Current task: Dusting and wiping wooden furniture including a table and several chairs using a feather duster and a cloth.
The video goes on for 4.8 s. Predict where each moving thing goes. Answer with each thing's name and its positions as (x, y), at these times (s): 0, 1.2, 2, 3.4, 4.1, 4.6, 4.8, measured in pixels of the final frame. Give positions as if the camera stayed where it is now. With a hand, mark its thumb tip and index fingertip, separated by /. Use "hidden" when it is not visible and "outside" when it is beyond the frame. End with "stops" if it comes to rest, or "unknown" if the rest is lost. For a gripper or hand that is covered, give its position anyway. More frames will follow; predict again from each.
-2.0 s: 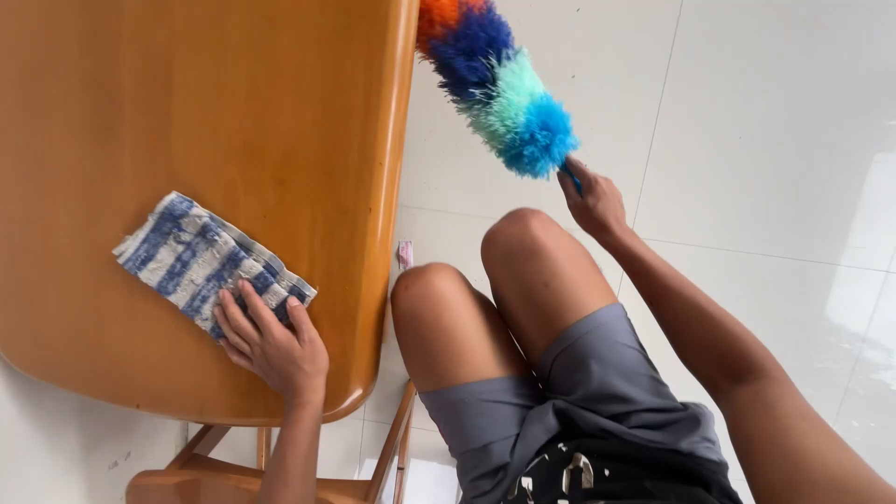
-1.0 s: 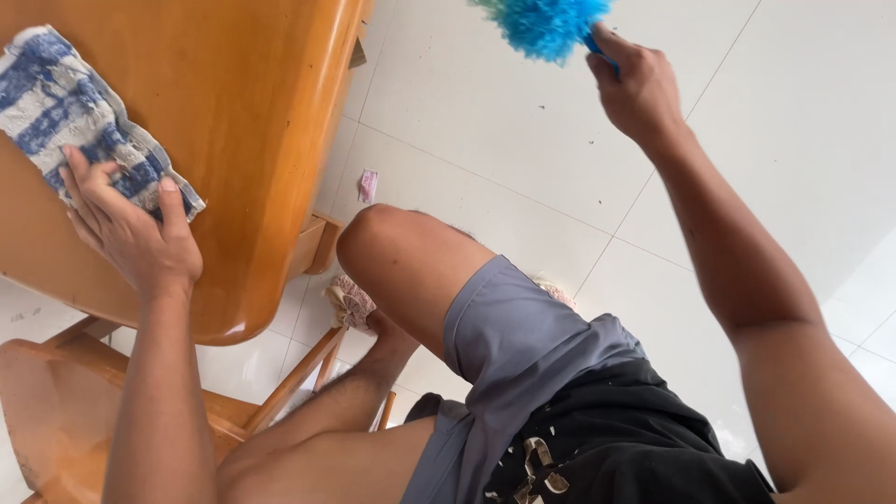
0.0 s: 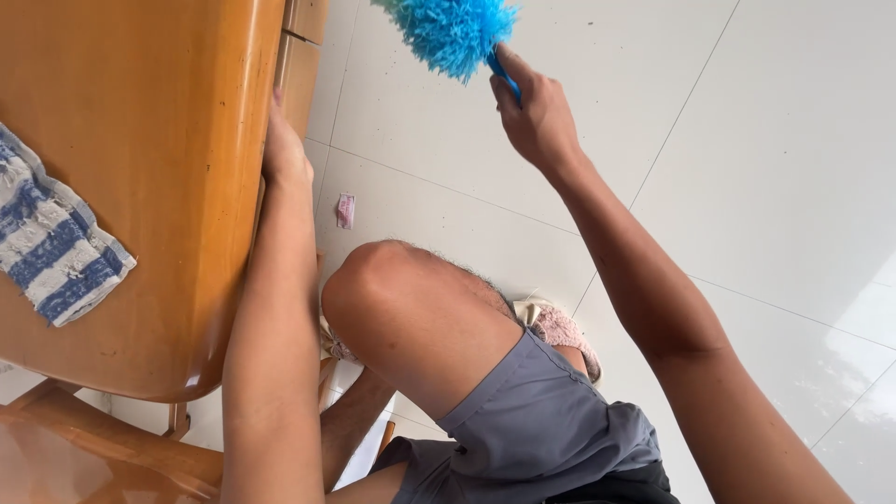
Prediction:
multicolored feather duster: (445, 28) (467, 3) outside outside (422, 43) (405, 129) outside
left hand: (276, 85)/(249, 88) (261, 159)/(232, 152) (368, 161)/(369, 125) (221, 116)/(166, 70) (226, 106)/(174, 65) stops
right hand: (497, 80)/(497, 45) (545, 98)/(544, 61) outside (519, 145)/(501, 157) (457, 183)/(454, 183) (475, 222)/(472, 222) (500, 148)/(491, 167)

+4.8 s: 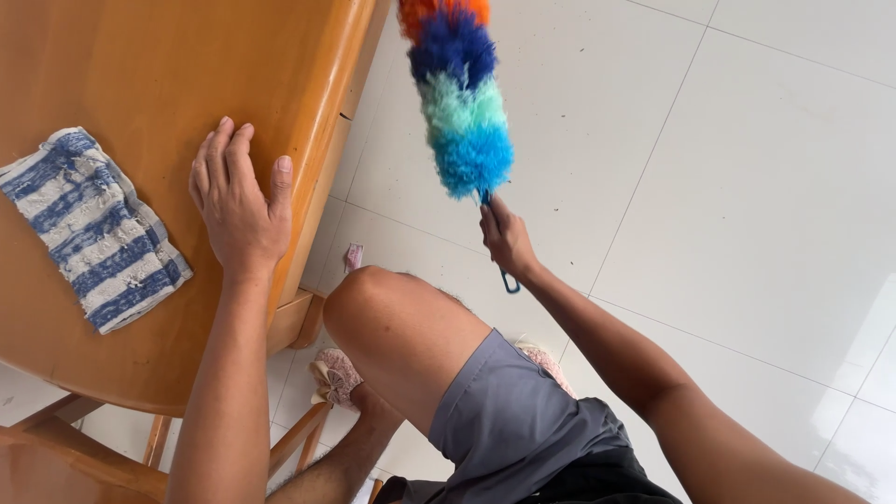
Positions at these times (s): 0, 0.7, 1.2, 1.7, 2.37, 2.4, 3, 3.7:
multicolored feather duster: (461, 98) (442, 69) (438, 136) (458, 106) (441, 103) (433, 108) (439, 143) (411, 200)
blue and white striped cloth: (98, 228) (98, 228) (98, 228) (98, 228) (94, 233) (96, 233) (163, 311) (141, 312)
left hand: (283, 158)/(251, 128) (281, 162)/(249, 134) (279, 154)/(251, 129) (218, 158)/(219, 142) (124, 210)/(80, 191) (124, 210)/(80, 190) (212, 319)/(178, 269) (185, 309)/(141, 269)
right hand: (486, 207)/(478, 221) (481, 169)/(481, 158) (485, 233)/(480, 244) (528, 221)/(532, 244) (504, 206)/(499, 180) (497, 206)/(493, 176) (500, 235)/(500, 212) (491, 266)/(488, 243)

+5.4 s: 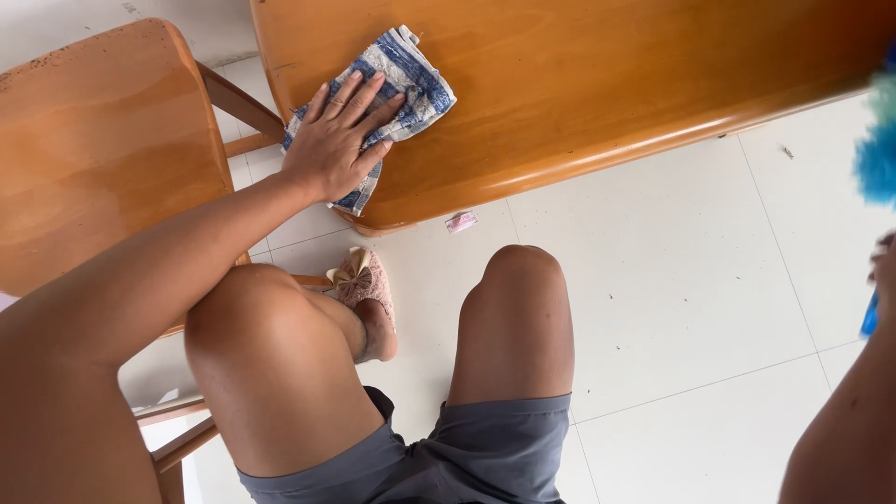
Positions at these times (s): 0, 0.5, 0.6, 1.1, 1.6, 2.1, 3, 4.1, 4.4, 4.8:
multicolored feather duster: (879, 133) (378, 27) (440, 16) outside (168, 101) (70, 128) outside outside outside outside
blue and white striped cloth: (372, 115) (352, 119) (358, 104) (360, 93) (101, 257) (136, 272) hidden hidden hidden hidden
wooden chair with worn brown backrest: hidden hidden hidden (16, 475) (16, 475) (16, 475) outside outside outside outside
left hand: (389, 143)/(402, 98) (376, 141)/(387, 100) (376, 144)/(386, 102) (388, 139)/(390, 91) (101, 263)/(96, 258) (180, 282)/(166, 275) unknown
right hand: (886, 228)/(877, 230) (511, 118)/(503, 118) (573, 108)/(567, 102) (693, 41)/(692, 24) (321, 142)/(312, 145) (226, 185)/(228, 187) outside outside outside outside

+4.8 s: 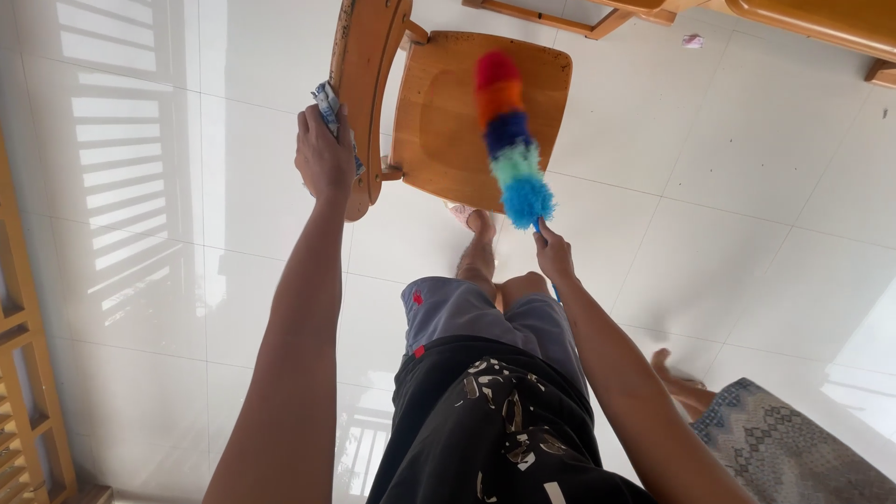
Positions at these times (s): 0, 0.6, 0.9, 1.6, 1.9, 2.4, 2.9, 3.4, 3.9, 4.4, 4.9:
multicolored feather duster: (511, 147) (443, 187) (471, 160) (444, 165) (529, 157) (508, 201) (421, 180) (505, 135) (501, 210) (449, 148) (479, 204)
wooden chair with worn brown backrest: (445, 112) (442, 132) (443, 120) stops
right hand: (532, 240)/(534, 225) (499, 245)/(499, 230) (473, 241)/(476, 238) (472, 240)/(474, 235) (506, 234)/(507, 233) (496, 271)/(497, 269) (455, 248)/(457, 244) (484, 212)/(484, 214) (494, 279)/(493, 281) (450, 230)/(444, 230) (450, 286)/(456, 303)

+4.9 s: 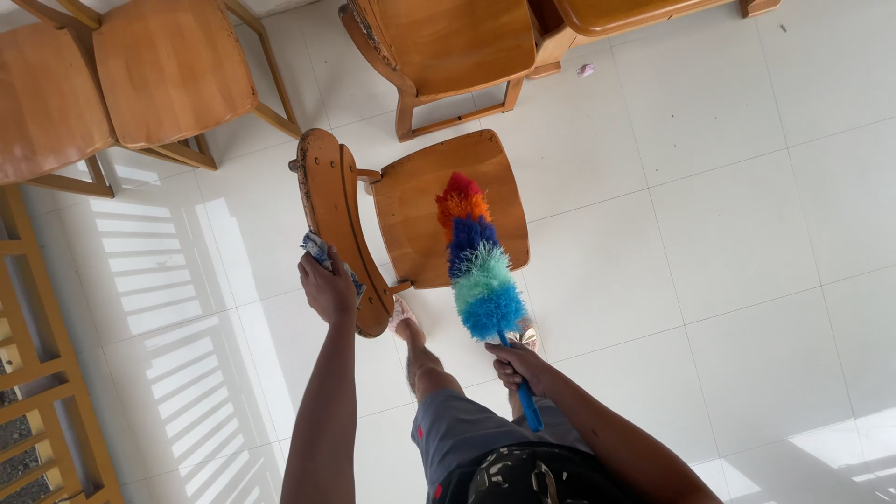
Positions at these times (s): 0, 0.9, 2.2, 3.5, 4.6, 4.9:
multicolored feather duster: (477, 263) (389, 201) (441, 159) (392, 122) (179, 80) (182, 63)
blue and white striped cloth: (328, 260) (322, 257) (402, 206) (269, 261) outside outside
wooden chair with worn brown backrest: (413, 217) (428, 212) (477, 189) (491, 200) stops
left hand: (330, 246)/(317, 256) (335, 227)/(328, 232) (418, 177)/(409, 173) (255, 251)/(263, 254) outside outside
right hand: (492, 347)/(505, 360) (369, 263)/(376, 272) (439, 215)/(441, 229) (401, 254)/(416, 267) (216, 162)/(229, 168) (204, 143)/(216, 149)

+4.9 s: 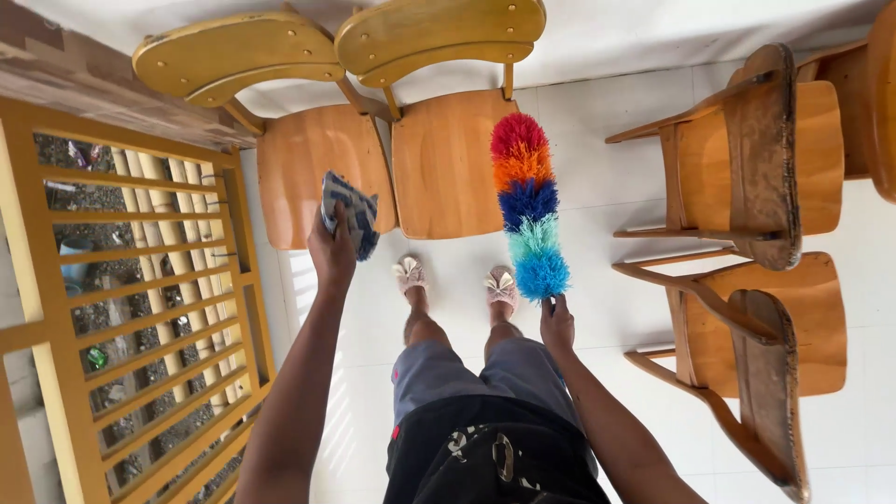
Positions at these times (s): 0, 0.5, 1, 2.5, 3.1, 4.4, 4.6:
multicolored feather duster: (529, 213) (507, 171) (518, 216) (479, 207) (518, 160) (511, 158) (470, 149)
blue and white striped cloth: (350, 214) (388, 5) (385, 25) (386, 3) stops
left hand: (337, 203)/(342, 215) (393, 4)/(381, 2) (385, 11)/(365, 9) (402, 14)/(369, 17) stops
right hand: (547, 299)/(548, 300) (512, 239)/(516, 238) (512, 283)/(525, 278) (457, 274)/(459, 279) (488, 213)/(485, 220) (474, 210)/(485, 205) (448, 205)/(457, 202)

